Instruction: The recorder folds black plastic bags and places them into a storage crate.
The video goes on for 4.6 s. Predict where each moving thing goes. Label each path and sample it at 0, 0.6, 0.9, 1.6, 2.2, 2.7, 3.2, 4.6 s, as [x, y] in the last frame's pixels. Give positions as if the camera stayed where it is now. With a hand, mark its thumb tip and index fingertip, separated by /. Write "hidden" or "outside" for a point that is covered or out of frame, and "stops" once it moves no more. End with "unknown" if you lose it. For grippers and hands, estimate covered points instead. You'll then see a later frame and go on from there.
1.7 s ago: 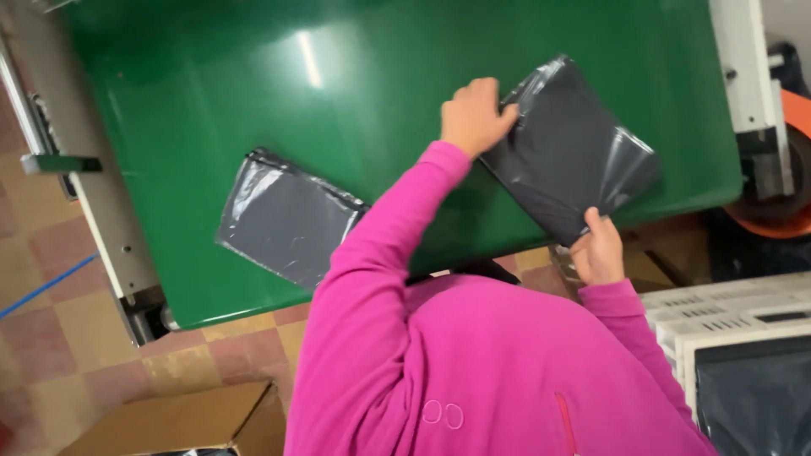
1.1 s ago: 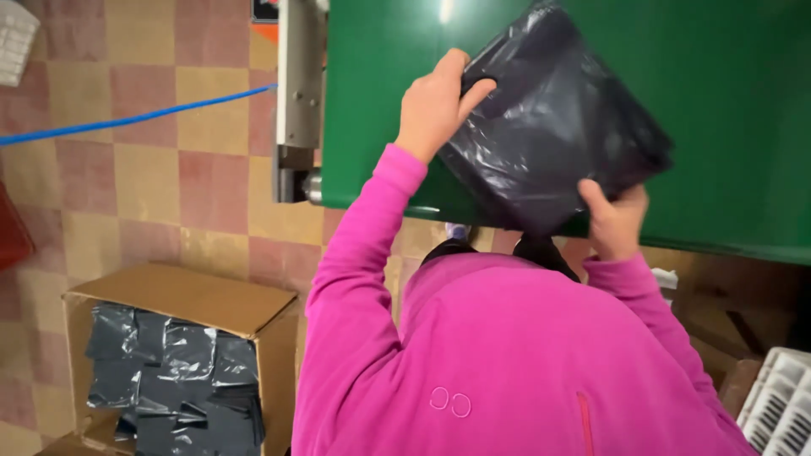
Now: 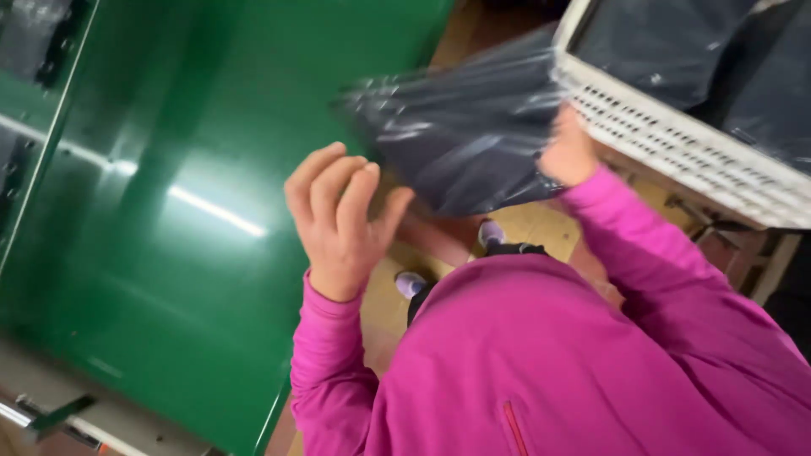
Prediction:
large black plastic bag: [463, 133] [668, 8] [654, 7] [654, 7] hidden hidden hidden hidden
glossy black plastic bag: hidden hidden hidden hidden [37, 319] [131, 334] [20, 393] [123, 276]
large black plastic bag: hidden hidden hidden hidden [173, 41] [275, 85] hidden [364, 108]
left hand: [395, 186]/[369, 168] [613, 160]/[626, 117] [616, 145]/[654, 84] [590, 232]/[592, 193] [289, 361]/[299, 347] [260, 386]/[273, 363] outside/[15, 427] [138, 408]/[140, 418]
right hand: [532, 122]/[521, 104] [711, 18]/outside [700, 21]/outside [688, 72]/[702, 67] [384, 154]/[381, 149] [392, 139]/[385, 141] unknown

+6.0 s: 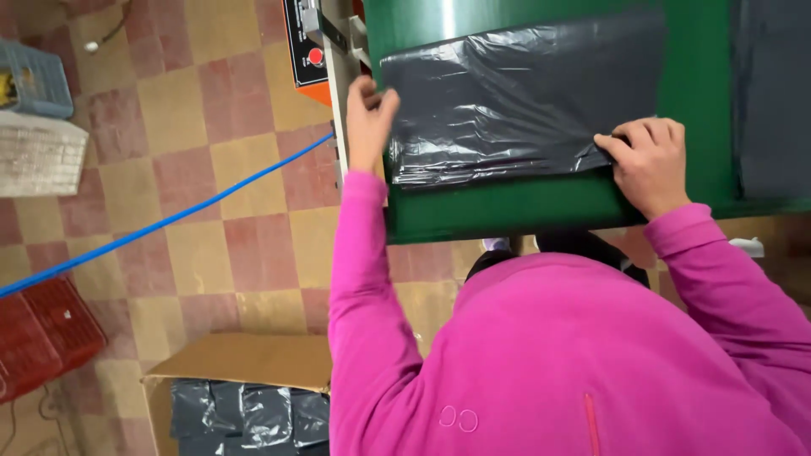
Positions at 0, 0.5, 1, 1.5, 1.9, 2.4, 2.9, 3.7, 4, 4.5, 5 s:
glossy black plastic bag: [520, 104] [549, 126] [570, 103] [477, 86] stops
large black plastic bag: [776, 101] [776, 101] [776, 101] [776, 101] [720, 35] outside [716, 12] [750, 53] [774, 71] [794, 80] outside
left hand: [395, 94]/[380, 80] [498, 211]/[487, 201] [487, 84]/[468, 90] [590, 17]/outside outside outside outside [674, 142]/[692, 96] [746, 137]/[720, 130] [783, 8]/[745, 23] outside
right hand: [618, 147]/[605, 141] [516, 214]/[503, 191] [620, 137]/[595, 134] outside outside outside outside outside [713, 166]/[722, 130] outside outside

